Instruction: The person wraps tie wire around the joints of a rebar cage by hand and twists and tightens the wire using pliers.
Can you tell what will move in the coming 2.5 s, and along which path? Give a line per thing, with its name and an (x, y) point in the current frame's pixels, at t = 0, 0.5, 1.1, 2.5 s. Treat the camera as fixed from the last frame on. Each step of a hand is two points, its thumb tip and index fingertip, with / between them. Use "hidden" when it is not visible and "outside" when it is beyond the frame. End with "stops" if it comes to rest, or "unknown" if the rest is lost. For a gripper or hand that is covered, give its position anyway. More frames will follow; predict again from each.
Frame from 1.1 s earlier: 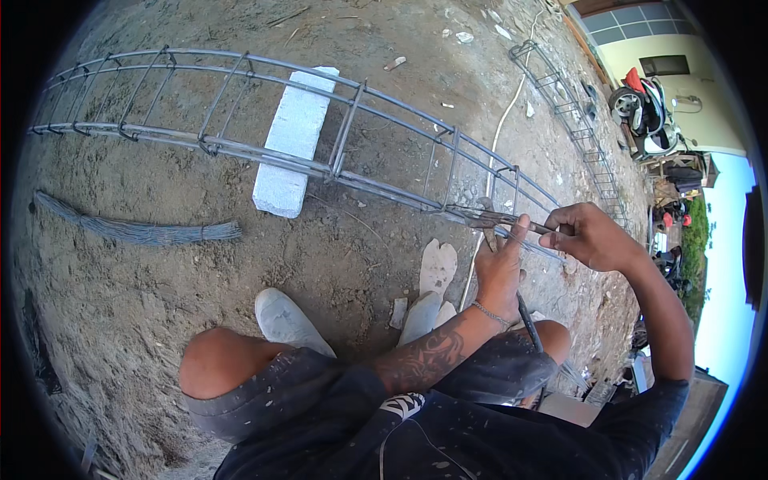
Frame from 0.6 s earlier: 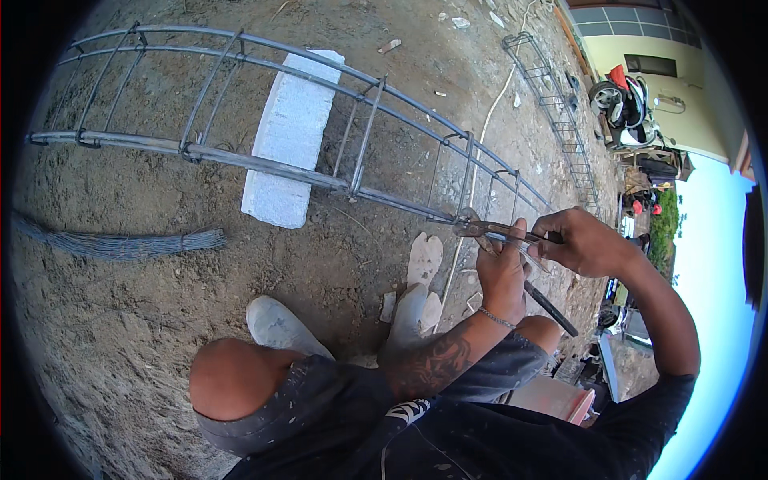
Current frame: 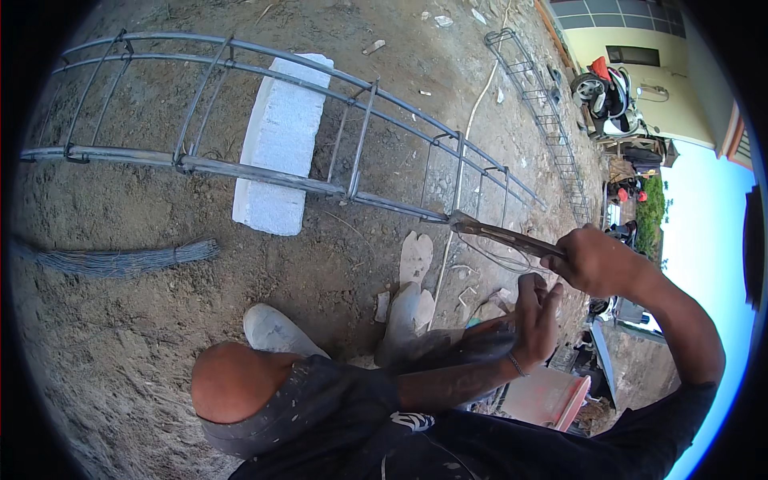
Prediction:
long-handled steel pliers: (514, 239) (516, 240) (493, 262) (506, 273)
thin piece of tie wire: (492, 256) (482, 244) (471, 274) (470, 262)
left hand: (556, 285)/(549, 292) (526, 249)/(517, 238) (512, 255)/(508, 257) (516, 265)/(508, 259)
right hand: (550, 267)/(565, 274) (555, 273)/(569, 253) (514, 296)/(523, 294) (524, 308)/(533, 319)

